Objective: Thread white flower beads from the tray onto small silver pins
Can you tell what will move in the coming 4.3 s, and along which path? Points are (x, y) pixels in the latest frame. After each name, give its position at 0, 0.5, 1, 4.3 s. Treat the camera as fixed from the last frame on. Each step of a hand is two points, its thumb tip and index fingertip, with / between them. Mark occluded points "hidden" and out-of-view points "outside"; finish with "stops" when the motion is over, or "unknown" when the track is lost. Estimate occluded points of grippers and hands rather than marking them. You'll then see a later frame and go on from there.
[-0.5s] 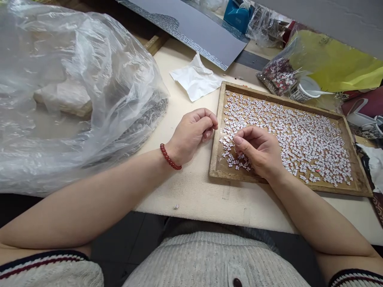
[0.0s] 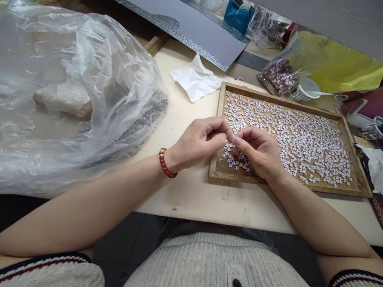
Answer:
white paper tissue: (375, 167) (375, 167) (375, 167) (326, 260)
left hand: (224, 138)/(230, 143) (228, 153)/(235, 153) (225, 147)/(232, 146) unknown
right hand: (233, 140)/(235, 142) (240, 136)/(241, 139) (240, 135)/(241, 138) (334, 219)/(319, 214)

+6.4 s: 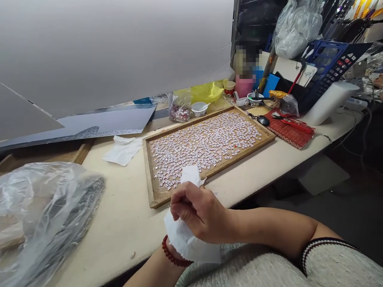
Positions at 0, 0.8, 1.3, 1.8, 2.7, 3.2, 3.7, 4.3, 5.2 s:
white paper tissue: (187, 231) (204, 229) (282, 130) (276, 138) stops
right hand: (175, 211)/(175, 214) (207, 199)/(202, 200) (287, 106)/(290, 110) unknown

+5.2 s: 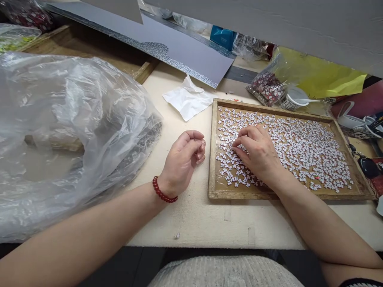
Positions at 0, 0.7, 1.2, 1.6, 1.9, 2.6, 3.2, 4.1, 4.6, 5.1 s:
left hand: (206, 144)/(202, 139) (216, 146)/(212, 141) (225, 156)/(219, 151) (200, 135)/(203, 140) (199, 136)/(201, 148) (203, 137)/(203, 149) stops
right hand: (235, 145)/(235, 147) (234, 154)/(233, 152) (224, 156)/(225, 157) (236, 144)/(235, 148) (233, 145)/(232, 149) (233, 145)/(233, 150) (231, 146)/(232, 150) (230, 147)/(232, 150) (234, 144)/(234, 147) (231, 147)/(233, 149)

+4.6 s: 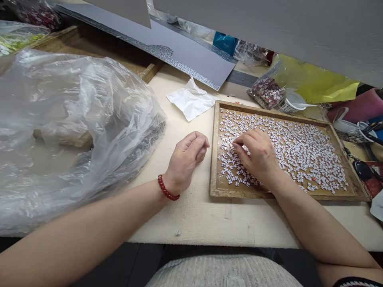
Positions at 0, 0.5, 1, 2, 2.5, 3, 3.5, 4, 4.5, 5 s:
small white glue cone: (304, 106) (304, 106) (304, 106) (304, 106) (301, 98) (320, 100) (281, 143) (261, 150) (258, 143) (258, 152)
small silver pin: hidden hidden hidden (225, 152) (220, 144) stops
left hand: (206, 136)/(207, 147) (206, 137)/(207, 147) (206, 137)/(207, 147) (225, 153)/(224, 162) (219, 144)/(215, 146) (218, 142)/(217, 147) (220, 142)/(218, 148) stops
right hand: (235, 144)/(235, 147) (232, 147)/(233, 150) (233, 146)/(234, 150) (235, 164)/(229, 159) (302, 101)/(299, 99) (317, 88)/(328, 104) (282, 134)/(262, 144) (246, 146)/(237, 151) (242, 150)/(246, 138) (241, 149)/(243, 146)

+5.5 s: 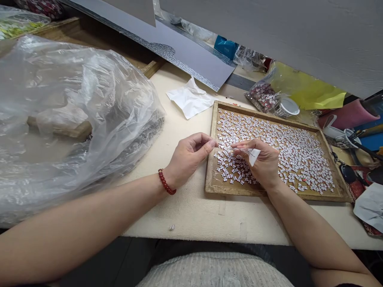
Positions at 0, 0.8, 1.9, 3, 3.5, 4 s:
small white glue cone: (250, 154) (250, 155) (250, 156) (302, 110) (292, 106) hidden
small silver pin: (217, 144) (217, 144) (217, 145) (217, 145) (218, 145) (221, 153)
left hand: (217, 143)/(217, 148) (218, 142)/(217, 148) (218, 142)/(217, 148) (219, 142)/(215, 149) (218, 144)/(217, 149) (226, 153)/(225, 159)
right hand: (235, 151)/(239, 154) (235, 151)/(239, 154) (235, 152)/(240, 155) (314, 105)/(306, 106) (293, 108)/(289, 109) (226, 159)/(220, 156)

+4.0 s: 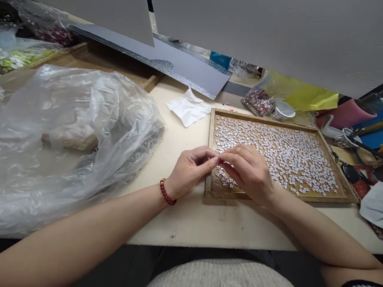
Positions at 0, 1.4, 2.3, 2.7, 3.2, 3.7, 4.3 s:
left hand: (223, 159)/(222, 164) (222, 159)/(218, 159) (222, 160)/(219, 161) (206, 142)/(211, 153) (208, 144)/(210, 156) (208, 145)/(211, 156) (208, 147)/(210, 161)
right hand: (223, 165)/(218, 162) (234, 151)/(232, 152) (223, 161)/(225, 161) (236, 149)/(236, 151) (228, 148)/(227, 151) (226, 149)/(227, 152) (230, 149)/(233, 154)

